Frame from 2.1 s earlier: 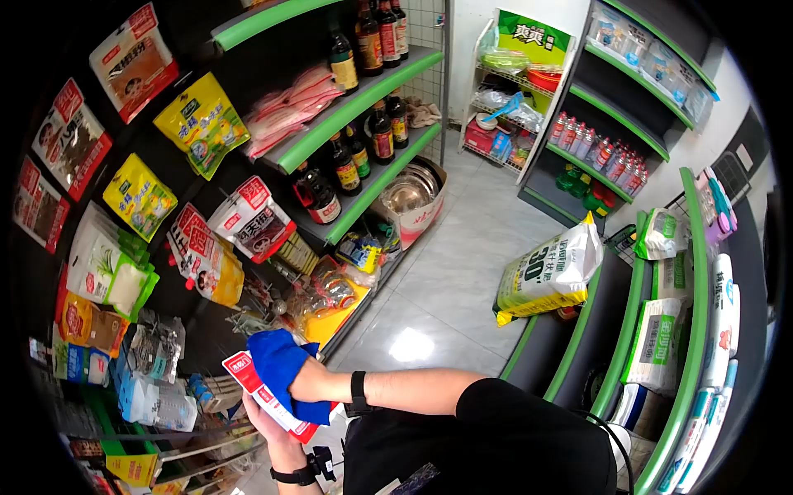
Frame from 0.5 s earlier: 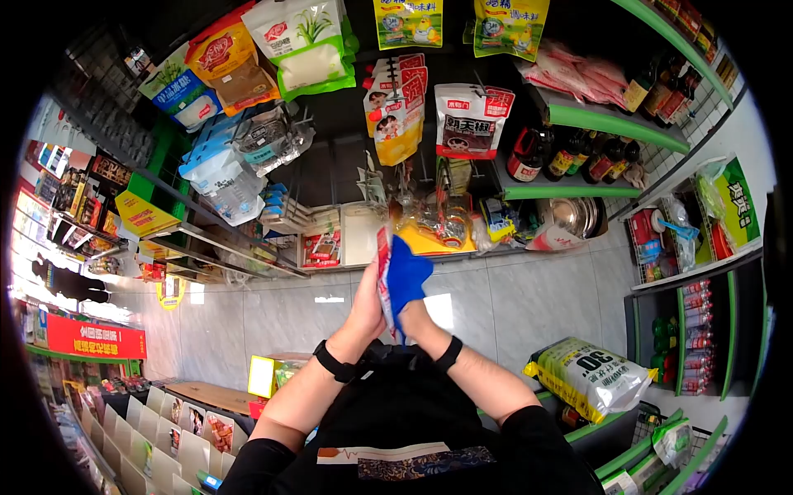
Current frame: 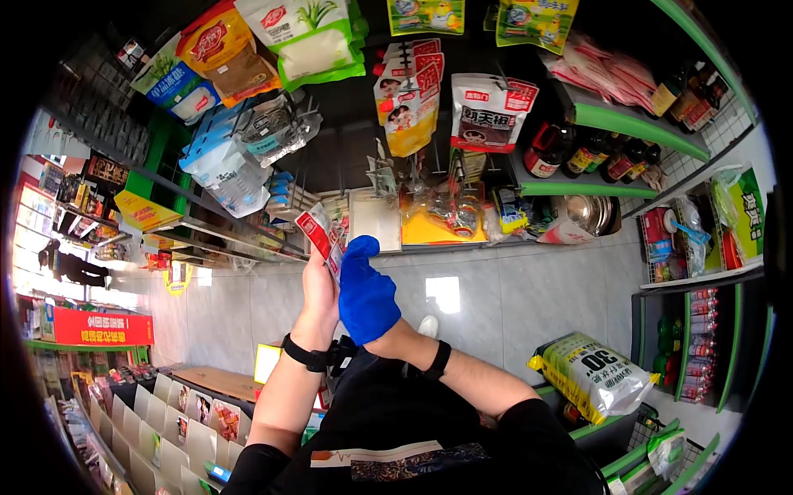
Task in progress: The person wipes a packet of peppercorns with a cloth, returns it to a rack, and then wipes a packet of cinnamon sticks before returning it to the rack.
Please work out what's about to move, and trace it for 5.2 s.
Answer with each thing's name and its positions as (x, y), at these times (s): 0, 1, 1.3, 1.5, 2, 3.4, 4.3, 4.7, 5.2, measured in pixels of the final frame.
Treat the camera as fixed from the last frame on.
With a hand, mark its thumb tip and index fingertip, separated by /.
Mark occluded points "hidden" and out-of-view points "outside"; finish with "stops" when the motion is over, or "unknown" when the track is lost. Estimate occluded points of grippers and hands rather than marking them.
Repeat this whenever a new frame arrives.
blue cloth: (365, 295) (306, 225) (301, 202) (263, 181) (266, 53) outside (432, 168) (389, 196) (346, 270)
red and white peppercorn packet: (323, 243) (257, 194) (246, 162) (244, 123) outside outside hidden hidden hidden
left hand: (323, 236)/(349, 230) (248, 227)/(251, 215) (229, 185)/(234, 173) (221, 153)/(227, 142) (182, 34)/(199, 13) outside (198, 35)/(208, 31) (277, 234)/(278, 239) (306, 278)/(309, 281)
right hand: (351, 311)/(339, 286) (292, 226)/(293, 225) (274, 208)/(279, 186) (255, 179)/(252, 189) (258, 49)/(258, 46) outside (426, 159)/(423, 153) (403, 163)/(383, 172) (353, 251)/(345, 254)

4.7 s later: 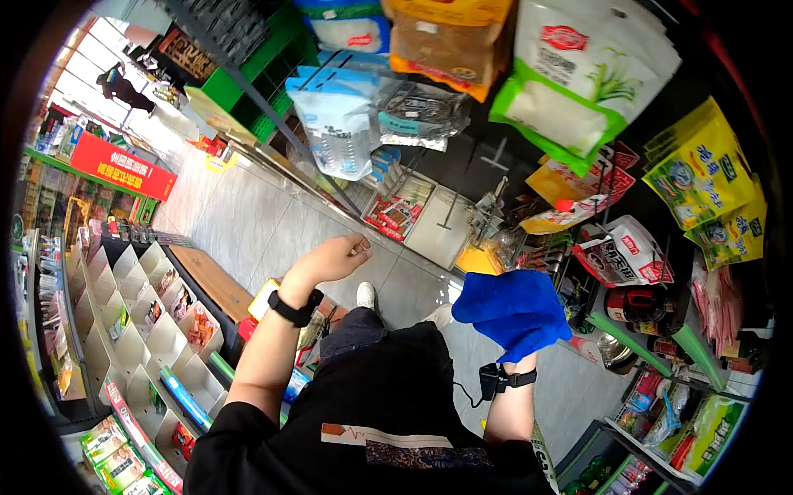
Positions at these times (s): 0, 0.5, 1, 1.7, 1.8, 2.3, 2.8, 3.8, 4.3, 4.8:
blue cloth: (513, 312) (413, 310) (420, 298) (421, 308) (420, 308) (422, 323) (378, 324) (286, 311) (271, 305) (262, 320)
red and white cinnamon stick packet: (395, 217) (395, 217) (395, 217) (401, 216) (400, 216) (397, 247) (391, 301) (257, 317) (246, 311) (246, 322)
left hand: (370, 252)/(366, 250) (356, 261)/(357, 264) (383, 228)/(379, 220) (392, 228)/(383, 214) (391, 222)/(386, 212) (371, 252)/(374, 251) (338, 322)/(363, 301) (256, 279)/(310, 287) (245, 277)/(301, 286) (238, 271)/(284, 277)
right hand: (548, 293)/(522, 280) (431, 300)/(420, 293) (416, 296)/(419, 292) (409, 295)/(410, 295) (408, 294)/(410, 295) (409, 309)/(411, 310) (360, 327)/(388, 311) (273, 318)/(268, 283) (259, 310)/(256, 281) (250, 328)/(241, 295)

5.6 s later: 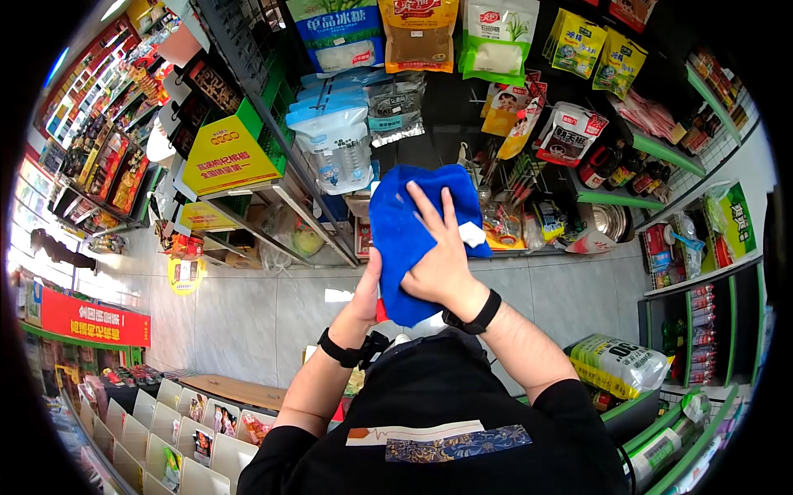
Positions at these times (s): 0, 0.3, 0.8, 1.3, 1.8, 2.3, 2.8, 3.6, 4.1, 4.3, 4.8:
blue cloth: (419, 241) (420, 248) (439, 257) (446, 259) (437, 272) (445, 263) (445, 281) (451, 286) (513, 260) (538, 249) (570, 234)
red and white cinnamon stick packet: (403, 251) (400, 253) (406, 268) (403, 275) (407, 291) (413, 303) (401, 301) (405, 295) (477, 273) (505, 262) (533, 254)
left hand: (368, 245)/(409, 232) (377, 249)/(404, 241) (394, 271)/(409, 256) (406, 258)/(416, 243) (415, 279)/(429, 262) (414, 282)/(432, 265) (418, 282)/(429, 271) (401, 278)/(411, 270) (467, 256)/(470, 247) (496, 241)/(496, 232) (521, 241)/(514, 233)
right hand: (397, 257)/(383, 223) (415, 258)/(401, 228) (444, 235)/(441, 218) (445, 252)/(442, 221) (439, 263)/(445, 246) (444, 248)/(442, 236) (441, 263)/(437, 253) (450, 280)/(448, 270) (508, 254)/(505, 243) (534, 250)/(527, 238) (565, 231)/(556, 219)

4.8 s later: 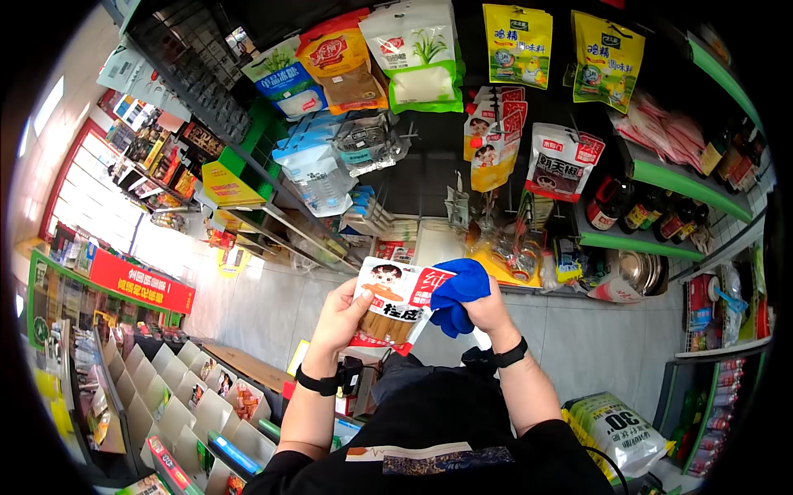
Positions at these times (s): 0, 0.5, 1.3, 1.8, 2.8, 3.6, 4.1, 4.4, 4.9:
blue cloth: (457, 293) (470, 306) (470, 300) (481, 273) (434, 279) (407, 310) (425, 274) (417, 282) (406, 306)
red and white cinnamon stick packet: (395, 306) (406, 312) (413, 307) (444, 283) (403, 277) (396, 278) (414, 300) (420, 311) (387, 275)
left hand: (373, 291)/(382, 281) (390, 296)/(398, 290) (399, 285)/(407, 281) (457, 313)/(435, 254) (382, 260)/(413, 253) (377, 264)/(414, 259) (397, 273)/(425, 270) (403, 273)/(426, 265) (367, 254)/(399, 246)
right hand: (446, 288)/(442, 272) (457, 306)/(452, 293) (454, 297)/(454, 289) (472, 265)/(470, 258) (408, 327)/(409, 266) (403, 348)/(392, 300) (423, 291)/(425, 252) (407, 302)/(403, 254) (399, 325)/(396, 284)

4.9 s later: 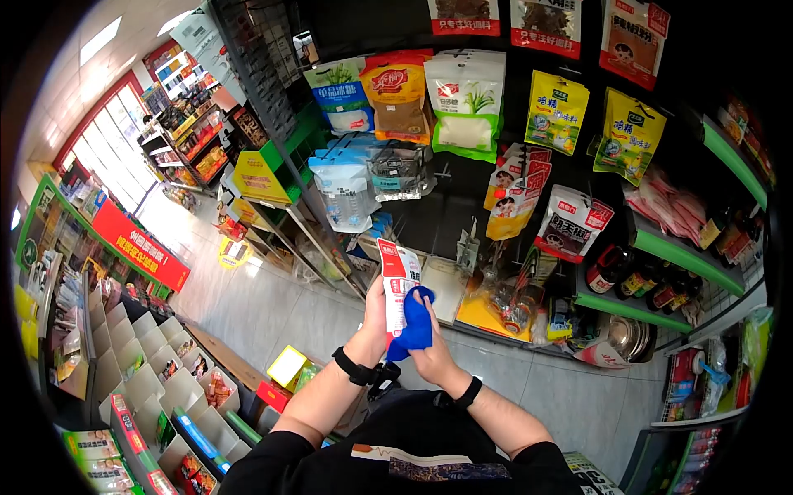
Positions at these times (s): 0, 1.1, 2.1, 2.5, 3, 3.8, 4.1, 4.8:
blue cloth: (414, 324) (437, 310) (452, 311) (479, 344) (443, 353) (458, 318) (438, 322) (473, 328)
red and white cinnamon stick packet: (400, 295) (419, 315) (434, 317) (484, 306) (494, 316) (454, 291) (422, 291) (438, 284)
left hand: (386, 271)/(416, 271) (405, 286)/(434, 281) (425, 285)/(443, 276) (477, 313)/(483, 280) (494, 327)/(514, 296) (449, 290)/(452, 266) (413, 272)/(426, 267) (419, 263)/(426, 263)
right hand: (404, 341)/(409, 303) (426, 318)/(433, 278) (445, 316)/(437, 299) (491, 316)/(477, 297) (502, 321)/(479, 304) (459, 310)/(443, 297) (422, 340)/(424, 327) (466, 313)/(464, 306)

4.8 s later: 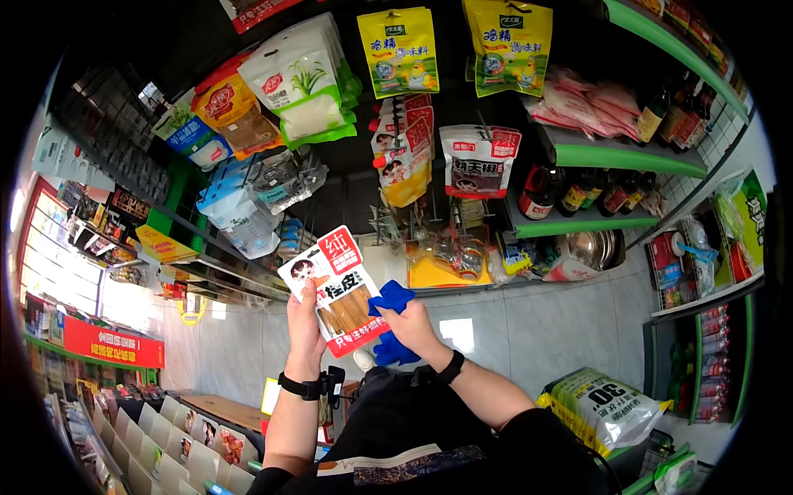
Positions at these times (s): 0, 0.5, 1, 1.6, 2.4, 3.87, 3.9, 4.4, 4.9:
blue cloth: (394, 322) (393, 299) (364, 309) (295, 282) (282, 270) (207, 244) (209, 239) (238, 248) (251, 266)
red and white cinnamon stick packet: (337, 292) (333, 268) (324, 270) (260, 248) (240, 214) (204, 249) (205, 251) (215, 247) (218, 240)
left hand: (307, 281)/(318, 275) (344, 303)/(346, 291) (329, 310)/(331, 311) (246, 257)/(251, 242) (211, 225)/(221, 210) (203, 264)/(221, 245) (204, 266)/(222, 248) (207, 253)/(218, 242) (205, 241)/(213, 232)
right hand: (381, 309)/(376, 302) (381, 287)/(379, 282) (358, 297)/(360, 284) (293, 263)/(295, 254) (286, 250)/(288, 246) (202, 255)/(205, 217) (202, 249)/(209, 212) (229, 235)/(234, 220) (240, 257)/(249, 240)

